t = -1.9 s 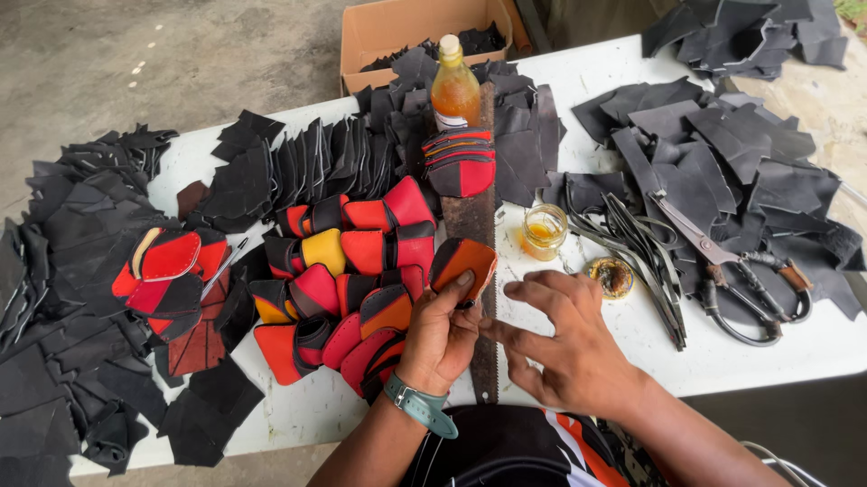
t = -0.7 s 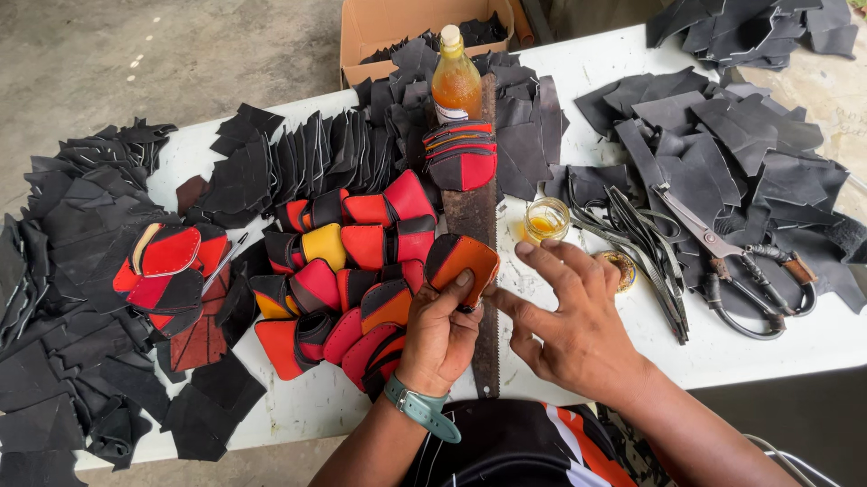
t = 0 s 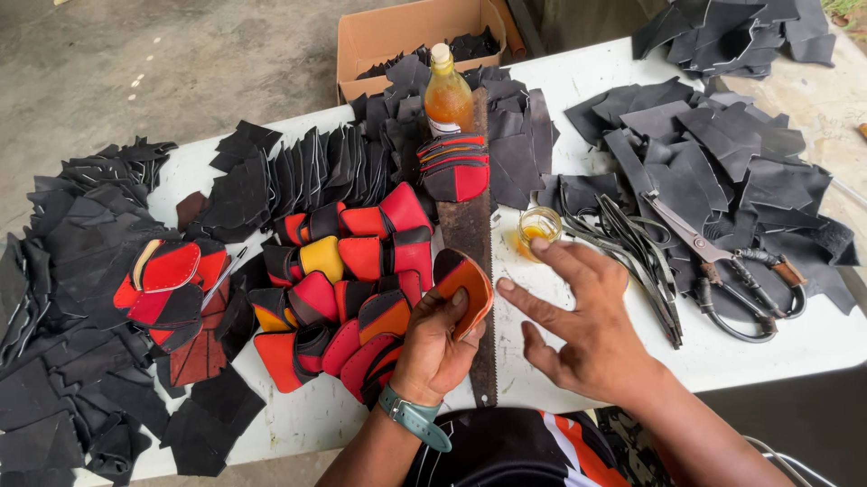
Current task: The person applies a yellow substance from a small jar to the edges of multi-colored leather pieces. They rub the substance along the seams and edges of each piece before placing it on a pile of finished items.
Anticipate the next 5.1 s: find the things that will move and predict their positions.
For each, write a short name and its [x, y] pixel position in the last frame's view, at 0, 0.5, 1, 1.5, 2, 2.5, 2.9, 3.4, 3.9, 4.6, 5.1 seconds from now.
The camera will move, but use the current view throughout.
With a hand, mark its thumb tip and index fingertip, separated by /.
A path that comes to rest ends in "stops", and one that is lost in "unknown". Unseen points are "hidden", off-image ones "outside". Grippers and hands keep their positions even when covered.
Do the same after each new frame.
orange and black leather piece: [463, 289] [473, 330] [449, 331] [487, 359] [518, 387] [501, 378] [491, 363] [476, 333] [485, 338] [477, 329] [460, 310]
left hand: [460, 295]/[469, 285] [471, 324]/[485, 309] [435, 339]/[442, 321] [461, 367]/[470, 378] [487, 398]/[499, 416] [481, 390]/[488, 399] [474, 378]/[478, 385] [480, 350]/[484, 346] [470, 358]/[484, 354] [468, 346]/[480, 344] [459, 327]/[466, 324]
right hand: [532, 336]/[502, 298] [532, 359]/[502, 319] [564, 271]/[537, 241] [574, 301]/[547, 267] [578, 365]/[528, 329] [578, 365]/[534, 327] [571, 364]/[522, 312] [565, 279]/[543, 234] [585, 278]/[558, 242] [568, 359]/[517, 311] [559, 365]/[514, 317]

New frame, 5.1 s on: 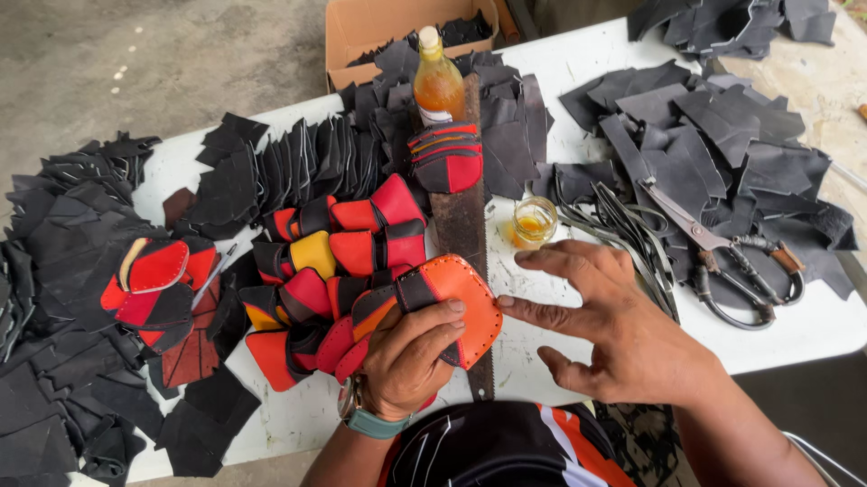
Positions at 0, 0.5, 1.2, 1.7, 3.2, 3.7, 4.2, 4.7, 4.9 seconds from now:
orange and black leather piece: [451, 307] [439, 290] [447, 288] [467, 324] [477, 329] [464, 306] [454, 287] stops
left hand: [451, 324]/[457, 322] [443, 307]/[447, 303] [426, 314]/[445, 291] [462, 322]/[459, 306] [470, 321]/[467, 297] [456, 297]/[444, 279] [450, 292]/[439, 268] stops
right hand: [552, 362]/[506, 314] [525, 366]/[491, 307] [557, 258]/[552, 220] [566, 254]/[533, 228] [552, 332]/[509, 288] [540, 331]/[502, 286] [555, 248]/[545, 231] [535, 304]/[493, 266] [538, 314]/[491, 268]

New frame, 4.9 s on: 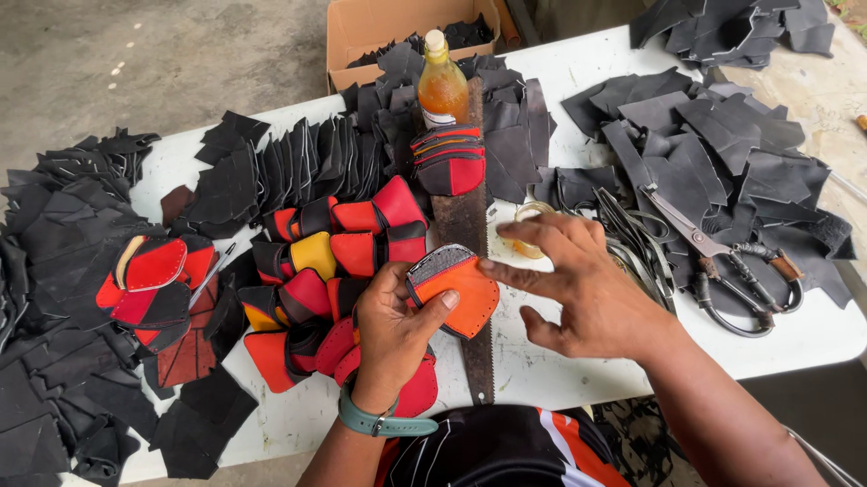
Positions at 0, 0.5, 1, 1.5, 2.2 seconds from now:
orange and black leather piece: [454, 289] [441, 276] [437, 273] [433, 268] [442, 265]
left hand: [451, 293]/[437, 273] [438, 283]/[419, 272] [436, 278]/[418, 265] [432, 273]/[413, 260] [433, 275]/[443, 264]
right hand: [538, 319]/[491, 272] [532, 334]/[494, 281] [521, 339]/[480, 291] [519, 336]/[478, 312] [505, 314]/[473, 278]

